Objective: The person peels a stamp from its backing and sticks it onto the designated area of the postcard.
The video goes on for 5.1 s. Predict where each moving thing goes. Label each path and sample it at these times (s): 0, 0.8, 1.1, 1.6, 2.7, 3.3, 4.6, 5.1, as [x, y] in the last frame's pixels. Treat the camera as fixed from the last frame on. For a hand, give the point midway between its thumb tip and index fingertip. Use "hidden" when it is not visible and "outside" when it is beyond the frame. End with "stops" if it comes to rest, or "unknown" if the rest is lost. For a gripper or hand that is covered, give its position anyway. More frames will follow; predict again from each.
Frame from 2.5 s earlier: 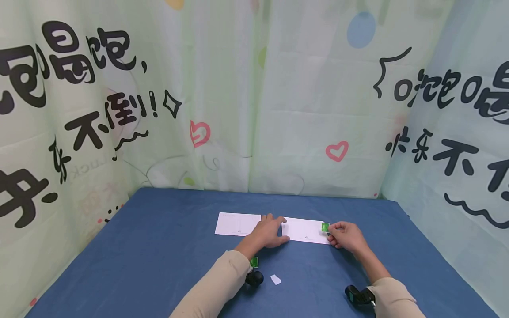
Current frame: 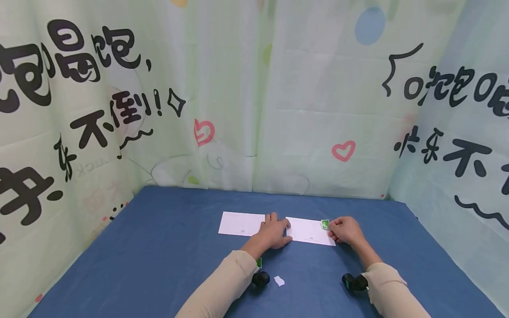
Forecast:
right hand: [335, 227] [336, 229] [336, 230] [335, 230] [336, 226] [335, 224] [325, 226] [323, 227]

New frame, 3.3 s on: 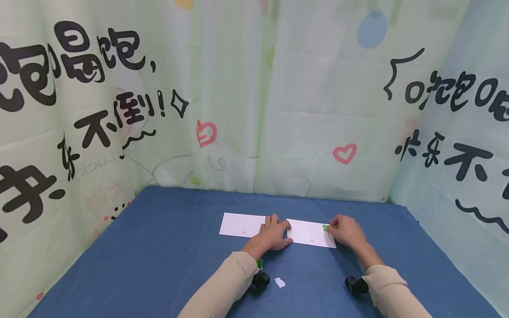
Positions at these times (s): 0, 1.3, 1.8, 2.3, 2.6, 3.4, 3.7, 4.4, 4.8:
right hand: [336, 226] [326, 228] [324, 229] [324, 232] [324, 232] [324, 235] [325, 237] stops

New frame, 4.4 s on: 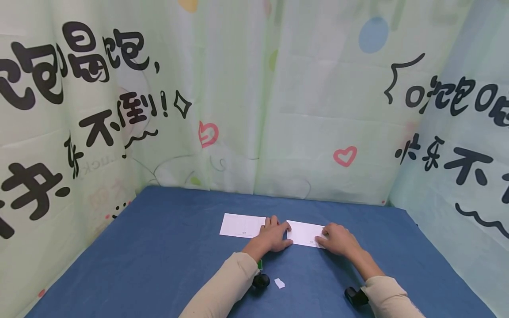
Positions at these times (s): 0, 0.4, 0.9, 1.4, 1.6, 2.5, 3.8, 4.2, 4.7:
right hand: [325, 239] [327, 240] [326, 234] [336, 227] [335, 226] [328, 228] [308, 234] [299, 236] [294, 240]

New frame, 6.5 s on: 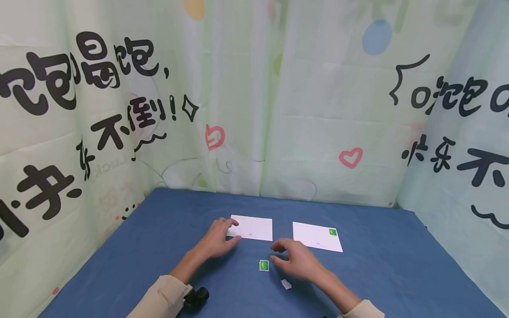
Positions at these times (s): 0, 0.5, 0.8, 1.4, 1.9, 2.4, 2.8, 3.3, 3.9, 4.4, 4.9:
right hand: [277, 252] [273, 255] [272, 255] [271, 259] [271, 263] [272, 264] [272, 264] stops

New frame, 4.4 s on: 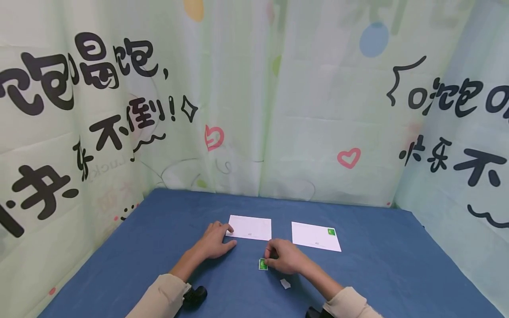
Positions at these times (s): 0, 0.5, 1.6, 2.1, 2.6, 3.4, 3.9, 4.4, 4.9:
green postage stamp: [263, 264] [263, 264] [267, 255] [270, 250] [273, 245] [277, 237] [278, 234] stops
left hand: [242, 236] [244, 236] [257, 234] [265, 232] [267, 231] [271, 231] [273, 232] [275, 237] [279, 242]
right hand: [273, 259] [273, 260] [278, 253] [281, 248] [283, 243] [288, 237] stops

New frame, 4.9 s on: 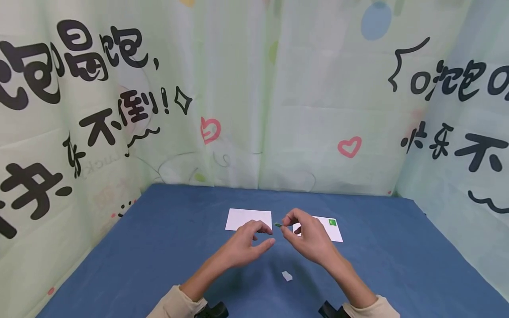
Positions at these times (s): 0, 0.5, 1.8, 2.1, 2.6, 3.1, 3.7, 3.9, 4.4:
green postage stamp: [279, 225] [275, 228] [272, 231] stops
right hand: [289, 227] [285, 230] [279, 236] stops

